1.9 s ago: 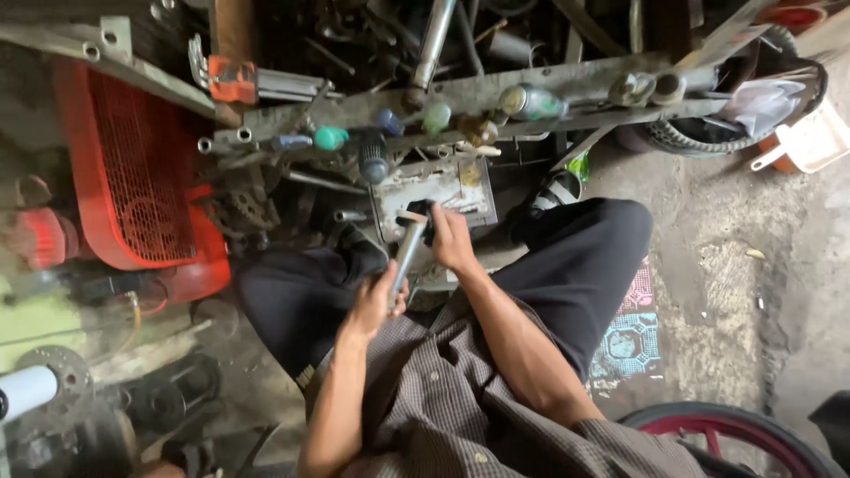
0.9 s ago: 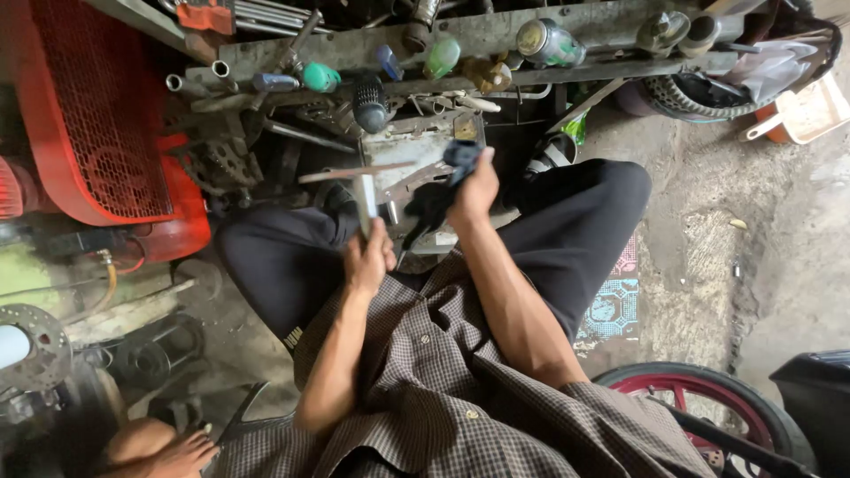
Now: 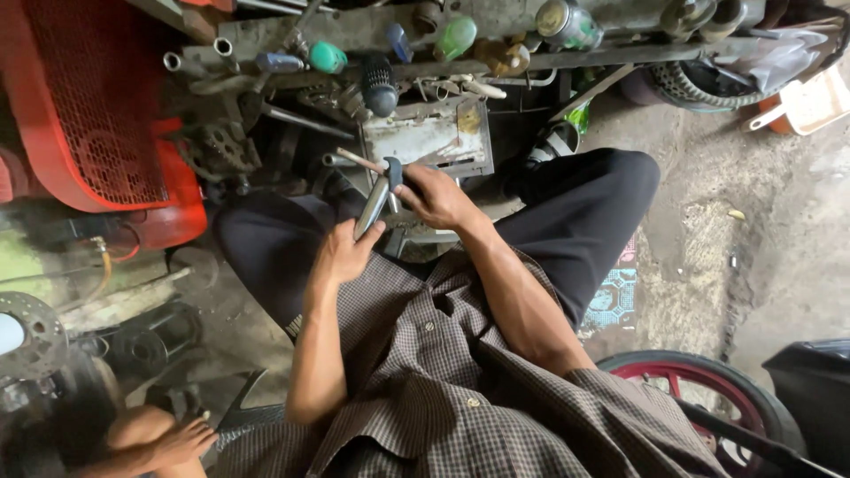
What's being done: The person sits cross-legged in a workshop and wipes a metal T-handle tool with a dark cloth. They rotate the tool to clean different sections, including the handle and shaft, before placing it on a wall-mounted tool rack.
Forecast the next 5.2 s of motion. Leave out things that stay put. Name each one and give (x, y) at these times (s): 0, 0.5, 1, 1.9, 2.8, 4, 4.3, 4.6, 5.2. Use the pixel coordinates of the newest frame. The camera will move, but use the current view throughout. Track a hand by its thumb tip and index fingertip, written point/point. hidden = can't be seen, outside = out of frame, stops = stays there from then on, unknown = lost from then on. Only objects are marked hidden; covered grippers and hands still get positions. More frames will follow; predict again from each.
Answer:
metal T-handle tool: (372, 210) (368, 203) (330, 194) (370, 224) (384, 213) (380, 214) (385, 213) (390, 213) (372, 199)
dark blue cloth: (397, 179) (404, 207) (446, 187) (381, 173) (443, 232) (412, 207) (407, 197) (429, 219) (434, 188)
left hand: (382, 224)/(365, 240) (365, 220)/(351, 206) (350, 207)/(350, 219) (367, 240)/(372, 254) (394, 220)/(383, 224) (386, 217)/(377, 221) (394, 216)/(381, 210) (400, 214)/(389, 224) (369, 199)/(367, 212)
right hand: (396, 190)/(392, 175) (401, 181)/(388, 194) (463, 162)/(442, 175) (405, 211)/(387, 149) (438, 204)/(426, 210) (408, 214)/(393, 171) (404, 204)/(410, 190) (415, 199)/(419, 195) (429, 189)/(440, 185)

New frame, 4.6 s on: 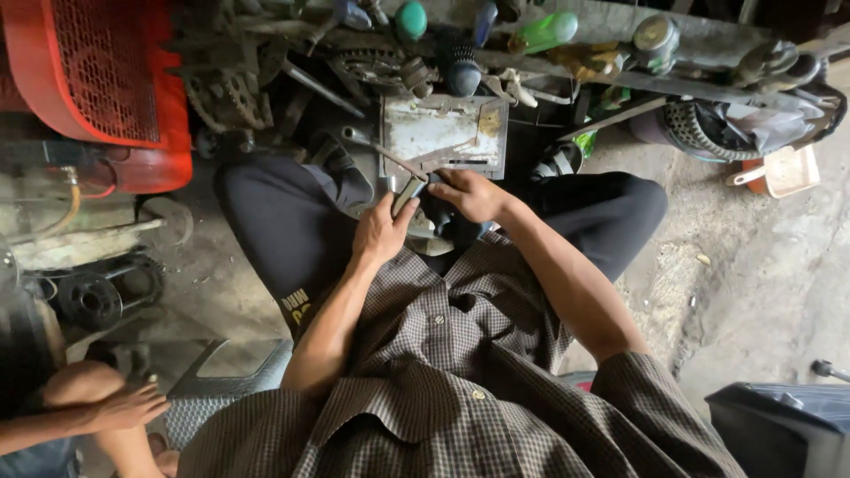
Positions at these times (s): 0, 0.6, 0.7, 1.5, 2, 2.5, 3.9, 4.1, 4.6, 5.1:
metal T-handle tool: (404, 198) (386, 181) (356, 168) (391, 196) (375, 187) (399, 190) (402, 206) (400, 204) (390, 198) (392, 201)
dark blue cloth: (444, 210) (456, 179) (480, 176) (449, 195) (478, 160) (433, 153) (438, 217) (448, 220) (426, 189) (424, 201)
left hand: (416, 200)/(399, 209) (386, 181)/(378, 193) (364, 174)/(363, 189) (395, 202)/(397, 221) (384, 192)/(367, 203) (409, 200)/(385, 197) (413, 216)/(396, 210) (409, 212)/(392, 208) (400, 204)/(382, 204) (402, 209)/(385, 213)
right hand: (434, 187)/(435, 184) (453, 179)/(461, 176) (471, 175)/(474, 176) (469, 147)/(444, 159) (501, 126)/(476, 127) (445, 152)/(447, 122) (426, 212)/(434, 208) (431, 188)/(425, 191) (413, 189)/(436, 154) (412, 201)/(422, 192)

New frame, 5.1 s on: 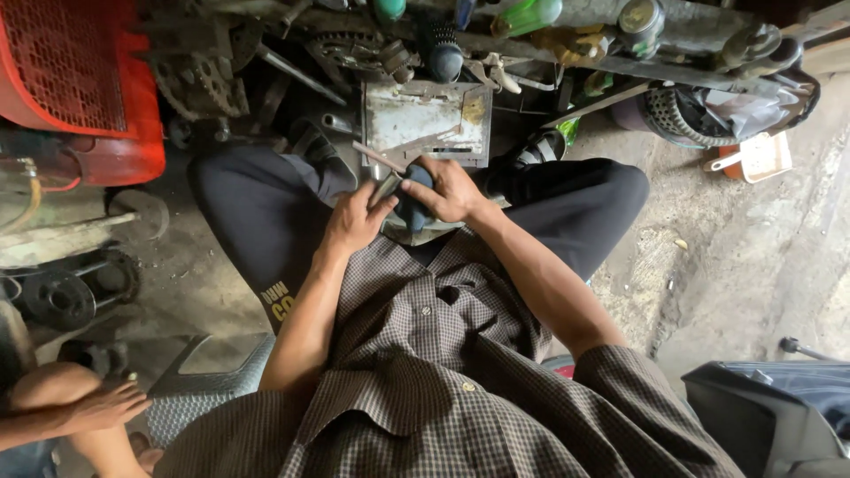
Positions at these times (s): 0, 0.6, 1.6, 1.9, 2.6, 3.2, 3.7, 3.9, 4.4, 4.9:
metal T-handle tool: (384, 190) (394, 183) (396, 179) (399, 187) (403, 175) (341, 139) (377, 163) (347, 153) (339, 152) (378, 154)
dark blue cloth: (417, 190) (417, 181) (420, 203) (431, 210) (425, 177) (476, 169) (428, 169) (421, 166) (415, 167) (448, 141)
left hand: (395, 198)/(377, 201) (402, 204)/(393, 182) (372, 167)/(407, 167) (412, 210)/(424, 184) (402, 188)/(398, 174) (350, 149)/(337, 154) (399, 176)/(388, 188) (375, 167)/(371, 165) (365, 161)/(362, 160) (384, 166)/(373, 148)
right hand: (405, 190)/(415, 181) (410, 180)/(421, 165) (407, 216)/(413, 196) (424, 199)/(430, 196) (418, 180)/(434, 164) (465, 171)/(474, 164) (435, 193)/(446, 145) (439, 183)/(448, 143) (448, 177)/(451, 161) (486, 147)/(461, 136)

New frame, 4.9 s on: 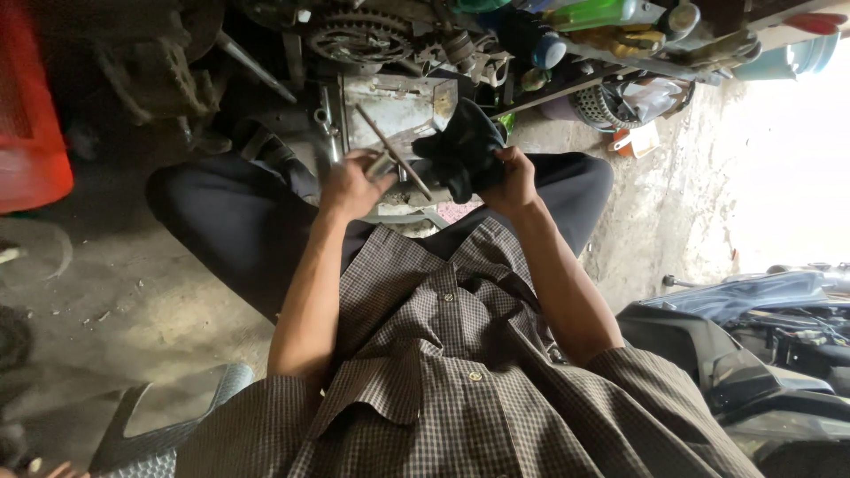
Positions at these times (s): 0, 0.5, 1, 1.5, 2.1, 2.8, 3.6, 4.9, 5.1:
metal T-handle tool: (380, 166) (401, 187) (410, 189) (412, 190) (404, 185) (412, 169) (399, 165) (420, 156) (429, 151)
dark blue cloth: (461, 150) (421, 166) (420, 163) (423, 151) (433, 141) (448, 155) (413, 152) (444, 157) (441, 150)
left hand: (391, 178)/(372, 160) (405, 197)/(399, 188) (411, 179)/(407, 178) (406, 189)/(393, 190) (422, 207)/(420, 186) (407, 164)/(421, 162) (394, 161)/(396, 157) (427, 152)/(417, 151) (432, 160)/(414, 168)
right hand: (501, 155)/(472, 145) (452, 168)/(434, 177) (437, 157)/(437, 143) (455, 132)/(437, 128) (454, 145)/(451, 139) (477, 134)/(464, 137) (416, 163)/(428, 133) (444, 167)/(438, 153) (434, 159)/(443, 144)

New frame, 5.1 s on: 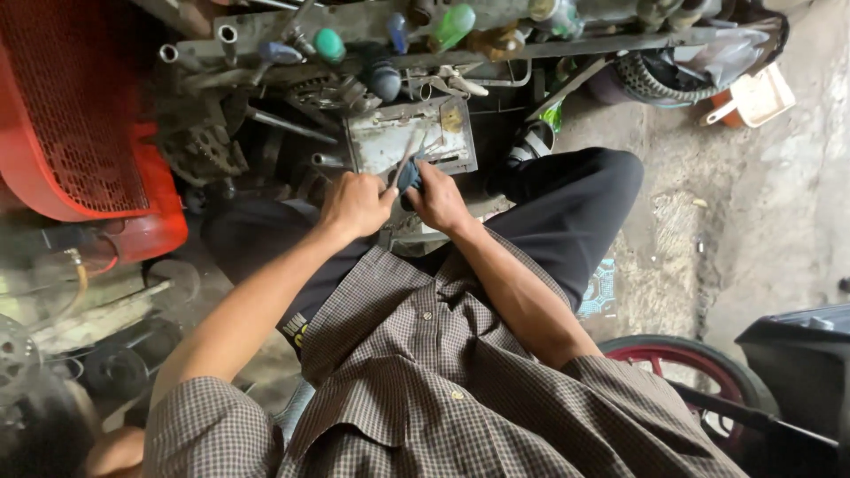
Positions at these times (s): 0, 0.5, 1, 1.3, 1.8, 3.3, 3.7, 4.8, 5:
metal T-handle tool: (396, 183) (391, 191) (369, 199) (356, 206) (370, 194) (337, 187) (338, 189) (339, 197) (334, 199)
dark blue cloth: (410, 179) (409, 196) (384, 200) (382, 209) (406, 222) (388, 189) (403, 185) (403, 212) (398, 208)
left hand: (395, 192)/(382, 202) (401, 197)/(406, 173) (373, 178)/(366, 180) (339, 181)/(337, 190) (373, 198)/(377, 195) (357, 189)/(358, 202) (349, 187)/(351, 189) (341, 199)/(349, 189) (342, 198)/(347, 187)
right hand: (406, 189)/(412, 173) (400, 201)/(396, 178) (386, 215)/(391, 194) (386, 222)/(389, 201) (395, 217)/(390, 211) (380, 212)/(386, 190) (409, 196)/(415, 186) (396, 216)/(387, 201) (400, 212)/(391, 199)

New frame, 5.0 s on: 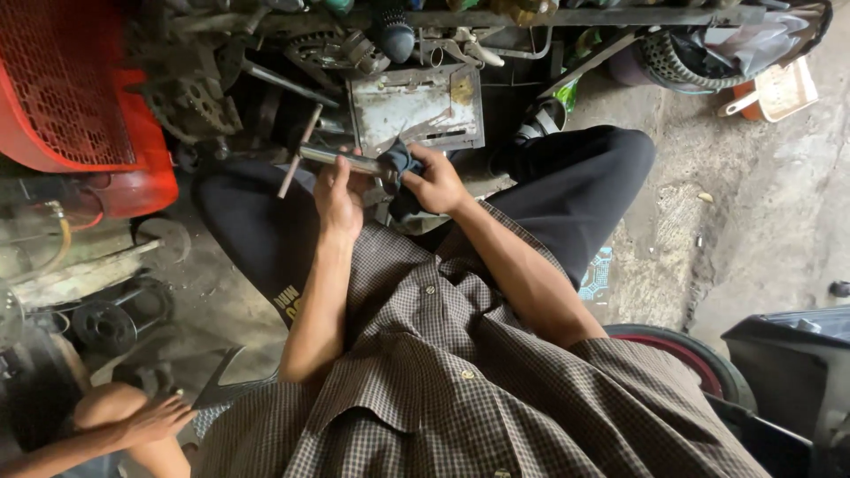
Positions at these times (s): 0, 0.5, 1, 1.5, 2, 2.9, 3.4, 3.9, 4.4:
metal T-handle tool: (333, 159) (327, 156) (328, 155) (315, 156) (352, 160) (378, 168) (377, 167) (345, 161) (316, 161)
dark blue cloth: (401, 174) (404, 162) (405, 178) (407, 167) (420, 165) (408, 174) (413, 174) (412, 178) (400, 172)
left hand: (342, 159)/(348, 148) (336, 158)/(336, 146) (337, 158)/(332, 142) (327, 158)/(318, 142) (364, 160)/(360, 149) (386, 169)/(377, 152) (387, 173)/(382, 156) (362, 164)/(359, 153) (317, 157)/(321, 151)
right hand: (404, 178)/(394, 164) (403, 167)/(400, 161) (396, 168)/(386, 156) (410, 150)/(400, 138) (422, 134)/(406, 138) (412, 142)/(398, 138) (413, 141)/(389, 146) (412, 143)/(392, 161) (402, 162)/(385, 163)

